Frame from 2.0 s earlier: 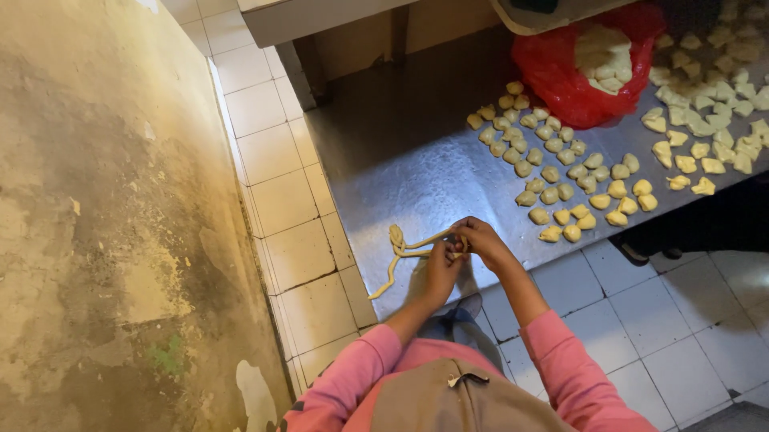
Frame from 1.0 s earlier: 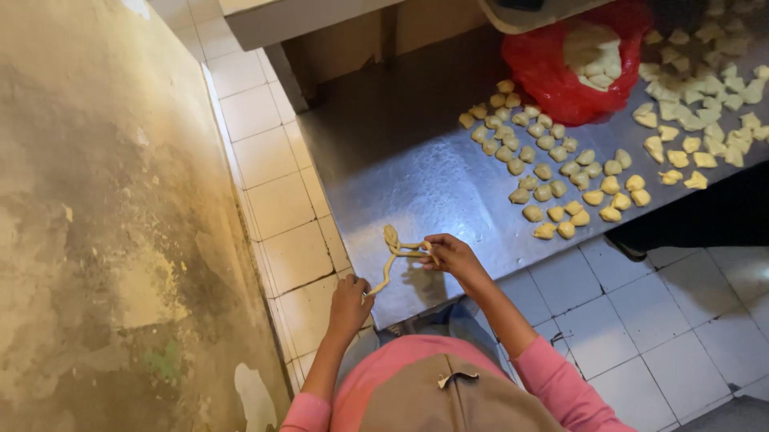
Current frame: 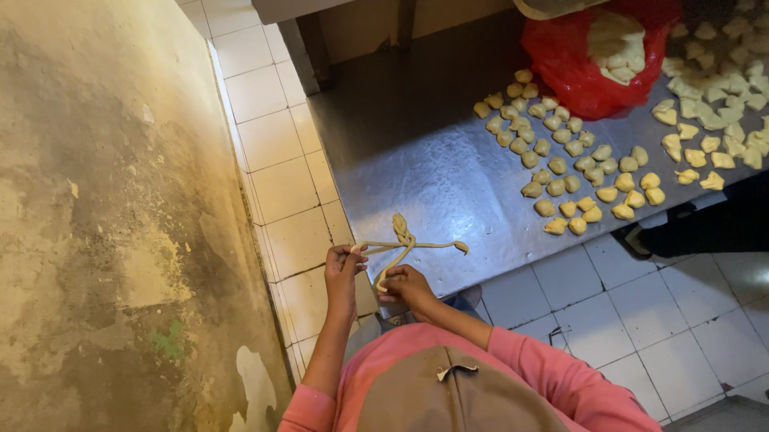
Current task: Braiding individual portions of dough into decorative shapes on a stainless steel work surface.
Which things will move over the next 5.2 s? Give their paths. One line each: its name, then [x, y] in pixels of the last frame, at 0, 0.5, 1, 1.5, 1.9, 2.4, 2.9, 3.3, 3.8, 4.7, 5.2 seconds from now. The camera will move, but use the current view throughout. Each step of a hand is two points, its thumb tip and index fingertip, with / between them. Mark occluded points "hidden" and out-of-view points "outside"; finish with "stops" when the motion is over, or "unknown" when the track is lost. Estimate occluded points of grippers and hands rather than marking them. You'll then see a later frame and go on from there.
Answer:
left hand: [357, 251]/[351, 250] [362, 252]/[355, 251] [416, 262]/[411, 255] [451, 288]/[452, 274] [392, 290]/[376, 276] [367, 261]/[361, 258] [372, 256]/[367, 253] [370, 255]/[368, 251] [367, 252]/[365, 248] [413, 289]/[415, 269] [378, 270]/[373, 268]
right hand: [383, 282]/[391, 273] [384, 285]/[385, 275] [451, 249]/[453, 240] [452, 224]/[448, 224] [418, 261]/[410, 251] [395, 289]/[388, 279] [390, 291]/[386, 286] [391, 289]/[390, 287] [400, 295]/[388, 288] [443, 239]/[440, 235] [409, 290]/[396, 280]

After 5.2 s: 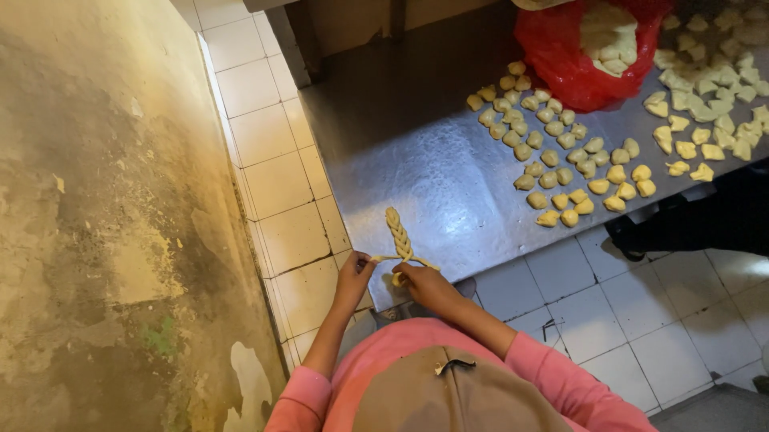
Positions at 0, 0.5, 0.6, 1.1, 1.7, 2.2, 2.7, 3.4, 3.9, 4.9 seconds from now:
left hand: [376, 263]/[371, 261] [411, 270]/[405, 265] [419, 287]/[416, 270] [394, 291]/[388, 273] [404, 276]/[399, 272] [416, 295]/[415, 277] [401, 292]/[400, 285] [395, 277]/[393, 274] [419, 259]/[404, 248] [529, 171]/[524, 162]
right hand: [407, 283]/[394, 272] [437, 274]/[438, 265] [435, 268]/[441, 265] [441, 239]/[438, 239] [411, 308]/[400, 297] [426, 267]/[428, 264] [414, 284]/[415, 279] [412, 293]/[407, 287] [448, 272]/[448, 261] outside

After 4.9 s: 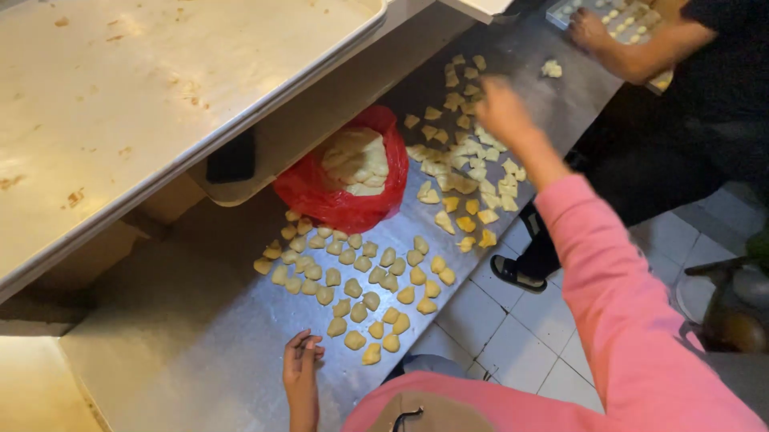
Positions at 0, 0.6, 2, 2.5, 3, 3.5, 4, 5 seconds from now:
left hand: [311, 346]/[310, 332] outside outside outside outside [261, 404]/[232, 383] outside outside
right hand: [486, 107]/[483, 77] [340, 328]/[335, 311] outside/[209, 430] outside outside/[208, 411] outside/[232, 400] outside [288, 419]/[292, 412]

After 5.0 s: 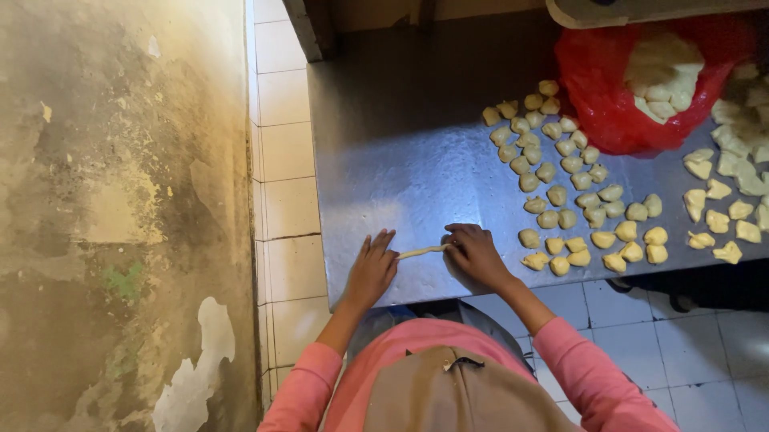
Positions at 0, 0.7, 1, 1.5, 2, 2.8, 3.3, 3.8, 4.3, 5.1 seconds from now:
dough portion: [421, 251] [373, 249] [379, 232] [380, 226] [372, 247] [360, 248] [362, 244] [361, 246] [373, 244] [373, 244]
left hand: [396, 260]/[396, 253] [364, 280]/[347, 255] [354, 268]/[334, 246] [397, 242]/[382, 205] [371, 271]/[367, 260] [355, 280]/[352, 264] [349, 296]/[355, 265] [349, 299]/[352, 277] [373, 268]/[355, 240] [387, 251]/[368, 223]
right hand: [444, 248]/[448, 246] [383, 231]/[377, 218] [368, 271]/[364, 267] [379, 236]/[376, 225] [373, 236]/[371, 234] [370, 225]/[364, 217] [372, 223]/[365, 215] [384, 222]/[364, 211] [424, 224]/[415, 201] [444, 268]/[451, 233]

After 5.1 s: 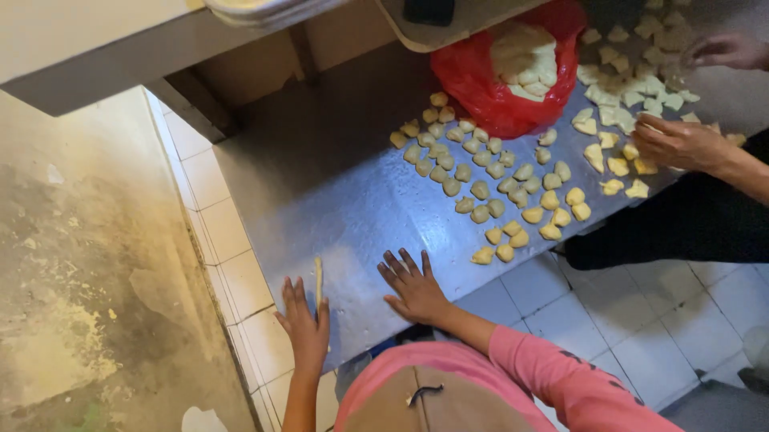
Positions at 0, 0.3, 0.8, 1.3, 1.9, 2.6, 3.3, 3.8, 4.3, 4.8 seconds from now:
dough portion: hidden hidden [381, 277] [376, 270] [383, 263] [392, 255] [341, 282] [333, 293] [333, 281] [333, 281]
dough portion: [483, 256] [483, 256] [483, 256] [483, 256] [483, 256] [483, 256] [483, 256] [483, 256] [475, 247] [466, 232]
left hand: [326, 300]/[300, 279] [319, 313]/[296, 292] [319, 299]/[304, 279] [382, 277]/[378, 256] [409, 232]/[398, 202] [391, 236]/[373, 209] [321, 261]/[321, 254] [314, 253]/[310, 249] [309, 270]/[297, 251] [308, 273]/[292, 252]
right hand: [385, 298]/[381, 263] [346, 216]/[359, 180] [380, 310]/[384, 268] [374, 254]/[371, 219] [393, 270]/[393, 228] [397, 247]/[399, 220] [378, 299]/[373, 287] [369, 322]/[355, 305] [470, 269]/[458, 249] [468, 226]/[465, 221]

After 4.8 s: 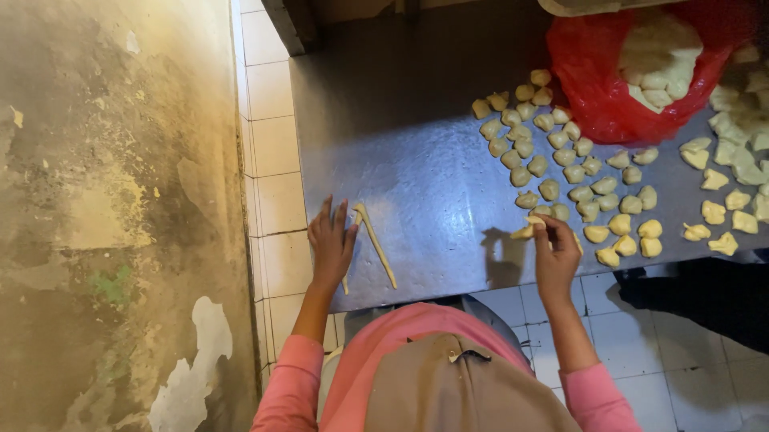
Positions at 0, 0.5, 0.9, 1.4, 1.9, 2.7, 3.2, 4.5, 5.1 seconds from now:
dough portion: [527, 228] [472, 217] [433, 209] [438, 220] [445, 219] [454, 217] [398, 237] [376, 239] [383, 200]
left hand: [357, 226]/[346, 200] [322, 244]/[303, 219] [350, 247]/[338, 222] [408, 219]/[405, 195] [485, 219]/[478, 184] [427, 231]/[428, 209] [376, 204]/[378, 200] [355, 214]/[354, 190] [340, 260]/[334, 254]
right hand: [539, 226]/[538, 219] [402, 183]/[413, 147] [417, 222]/[437, 183] [421, 189]/[434, 151] [456, 242]/[466, 203] [489, 220]/[490, 216] [420, 275]/[418, 266] [381, 267]/[386, 261] [395, 191]/[399, 188]

